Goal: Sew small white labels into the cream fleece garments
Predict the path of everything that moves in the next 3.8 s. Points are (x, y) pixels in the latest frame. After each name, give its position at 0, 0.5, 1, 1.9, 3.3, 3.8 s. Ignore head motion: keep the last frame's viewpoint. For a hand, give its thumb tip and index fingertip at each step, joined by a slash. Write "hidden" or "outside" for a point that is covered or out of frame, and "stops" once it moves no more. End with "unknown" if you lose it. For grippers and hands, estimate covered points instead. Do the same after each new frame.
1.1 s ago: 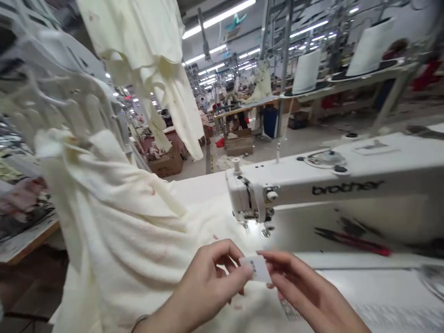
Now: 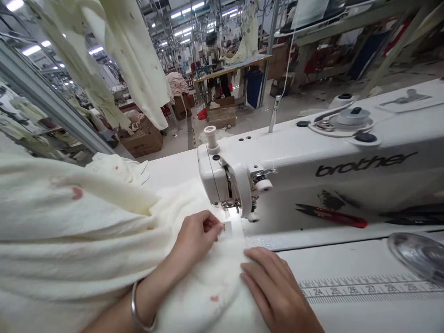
cream fleece garment with pink print: (132, 250) (143, 248) (145, 248) (143, 247) (138, 237) (137, 238)
small white label: (227, 228) (236, 238) (237, 238) (237, 237) (227, 220) (224, 219)
left hand: (221, 226)/(219, 232) (232, 234)/(229, 239) (232, 234)/(230, 239) (225, 273)/(239, 246) (216, 254)/(226, 231) (215, 248)/(226, 226)
right hand: (253, 273)/(245, 271) (255, 269)/(244, 246) (256, 268)/(244, 245) (257, 269)/(243, 246) (250, 220)/(232, 213) (253, 236)/(230, 221)

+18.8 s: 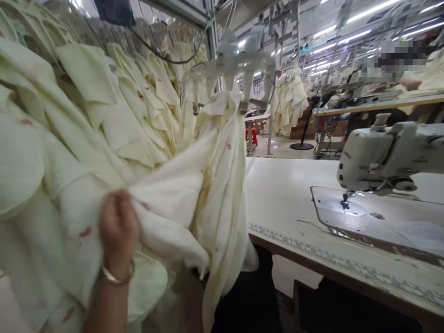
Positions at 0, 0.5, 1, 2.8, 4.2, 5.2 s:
cream fleece garment with pink print: (198, 190) (182, 187) (289, 202) (294, 179) (305, 197) (294, 196)

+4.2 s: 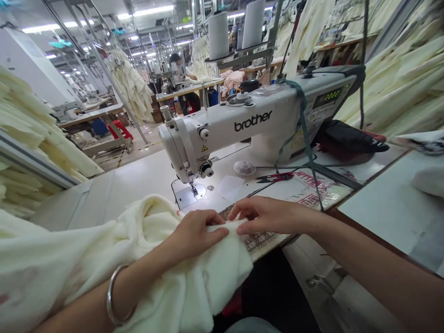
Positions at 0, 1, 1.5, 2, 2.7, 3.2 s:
cream fleece garment with pink print: (156, 245) (155, 233) (157, 238) (156, 245) (155, 241) (158, 241)
left hand: (227, 231)/(225, 232) (193, 193)/(190, 200) (191, 194)/(191, 198) (190, 193)/(184, 197) stops

